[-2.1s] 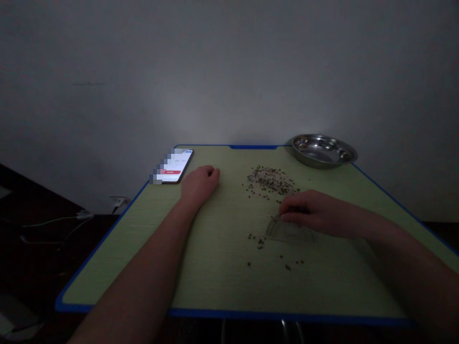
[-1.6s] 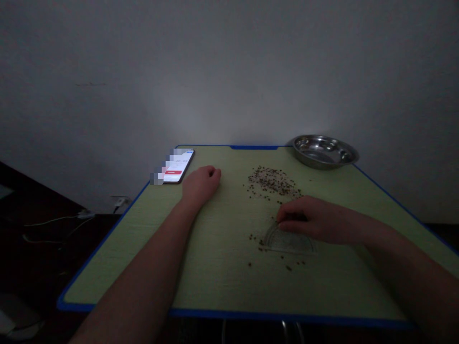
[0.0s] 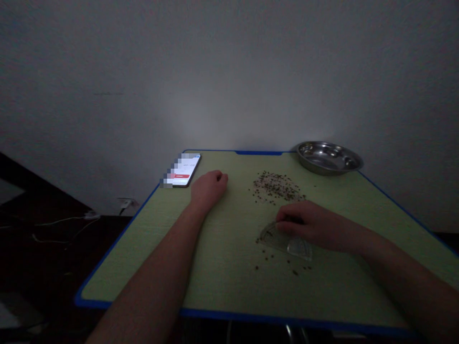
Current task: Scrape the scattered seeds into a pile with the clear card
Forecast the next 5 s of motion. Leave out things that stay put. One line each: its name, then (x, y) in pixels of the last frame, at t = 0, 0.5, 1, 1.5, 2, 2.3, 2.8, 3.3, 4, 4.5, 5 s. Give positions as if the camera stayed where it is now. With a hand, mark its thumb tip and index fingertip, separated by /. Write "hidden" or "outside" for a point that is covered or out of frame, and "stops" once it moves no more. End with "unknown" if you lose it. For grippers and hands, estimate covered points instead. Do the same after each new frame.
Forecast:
clear plastic protractor: (286, 242) (280, 238) (283, 239) (283, 234) (295, 242) (299, 248) (296, 243) (299, 229) (341, 272) (328, 271) (332, 269)
right hand: (278, 227)/(285, 234) (276, 223)/(278, 230) (275, 225)/(279, 232) (277, 220)/(280, 228) (280, 226)/(287, 235) (283, 233)/(289, 242) (283, 228)/(289, 236) (291, 217)/(301, 226) (321, 248)/(323, 261) (313, 245)/(315, 256) (317, 246)/(320, 260)

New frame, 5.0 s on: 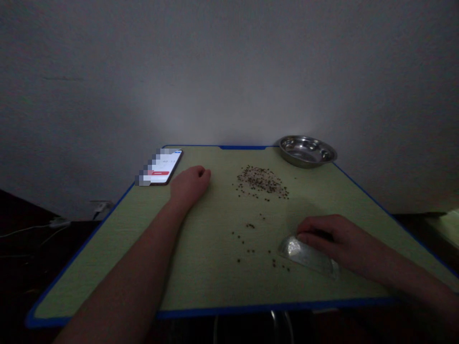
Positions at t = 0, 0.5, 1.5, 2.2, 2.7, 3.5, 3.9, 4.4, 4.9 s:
clear plastic protractor: (309, 256) (289, 249) (287, 248) (282, 228) (283, 234) (270, 233) (255, 214) (285, 204) (282, 210)
right hand: (296, 236)/(299, 248) (280, 231)/(283, 242) (279, 228)/(280, 237) (275, 213)/(277, 222) (275, 217)/(278, 227) (263, 217)/(266, 225) (256, 201)/(260, 209) (278, 189)/(283, 200) (274, 197)/(279, 208)

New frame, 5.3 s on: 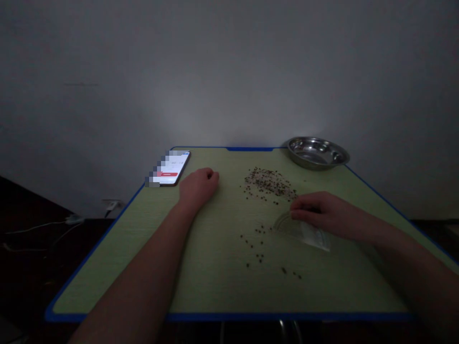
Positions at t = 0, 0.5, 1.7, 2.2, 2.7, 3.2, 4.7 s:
clear plastic protractor: (303, 231) (302, 250) (300, 235) (293, 232) (278, 241) (285, 233) (292, 230)
right hand: (289, 214)/(295, 224) (286, 233)/(293, 242) (289, 218)/(297, 229) (286, 215)/(290, 224) (265, 226)/(274, 237) (271, 218)/(279, 228) (286, 212)/(288, 222)

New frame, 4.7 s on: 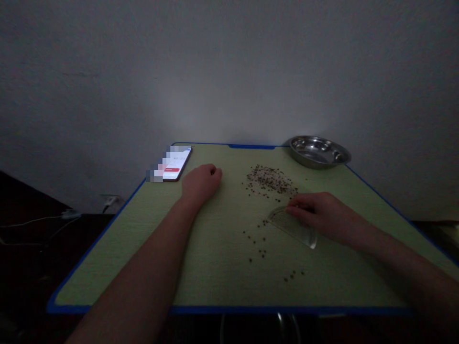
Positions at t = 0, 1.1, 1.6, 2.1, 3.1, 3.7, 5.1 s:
clear plastic protractor: (293, 227) (290, 232) (284, 234) (293, 229) (283, 209) (298, 222) (286, 209)
right hand: (287, 209)/(289, 219) (285, 216)/(286, 225) (279, 216)/(280, 225) (289, 211)/(290, 220) (278, 197)/(281, 204) (285, 209)/(292, 219) (280, 196)/(283, 205)

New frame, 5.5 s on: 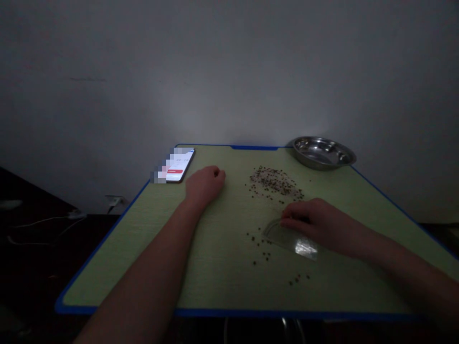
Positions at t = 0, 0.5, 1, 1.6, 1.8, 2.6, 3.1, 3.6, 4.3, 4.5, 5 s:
clear plastic protractor: (290, 239) (308, 198) (301, 203) (306, 211) (309, 210) (297, 217) (294, 219) (292, 218) (314, 230) (283, 212) (268, 186)
pile of mixed seeds: (275, 183) (275, 183) (275, 183) (275, 183) (275, 183) (275, 183) (275, 183) (275, 183) (275, 183) (275, 183) (264, 179)
right hand: (280, 221)/(282, 230) (301, 187)/(304, 197) (294, 191)/(298, 200) (299, 198)/(303, 208) (298, 196)/(301, 206) (291, 204)/(292, 212) (288, 206)/(289, 213) (287, 208)/(288, 215) (306, 220)/(303, 222) (280, 205)/(277, 206) (267, 184)/(267, 186)

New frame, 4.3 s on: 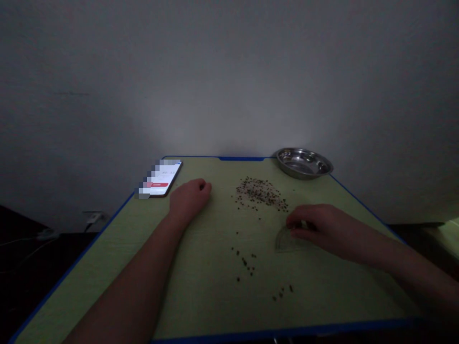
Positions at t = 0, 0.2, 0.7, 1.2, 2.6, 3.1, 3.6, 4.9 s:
clear plastic protractor: (298, 240) (270, 223) (254, 198) (244, 195) (259, 178) (262, 188) (258, 198) (281, 207)
pile of mixed seeds: (259, 194) (259, 194) (249, 191) (249, 195) (257, 191) (254, 190) (253, 196) (257, 198)
right hand: (291, 230)/(289, 232) (266, 216)/(264, 217) (253, 195)/(253, 198) (245, 188)/(244, 187) (260, 171)/(258, 172) (259, 178)/(257, 178) (257, 188)/(254, 192) (277, 202)/(276, 205)

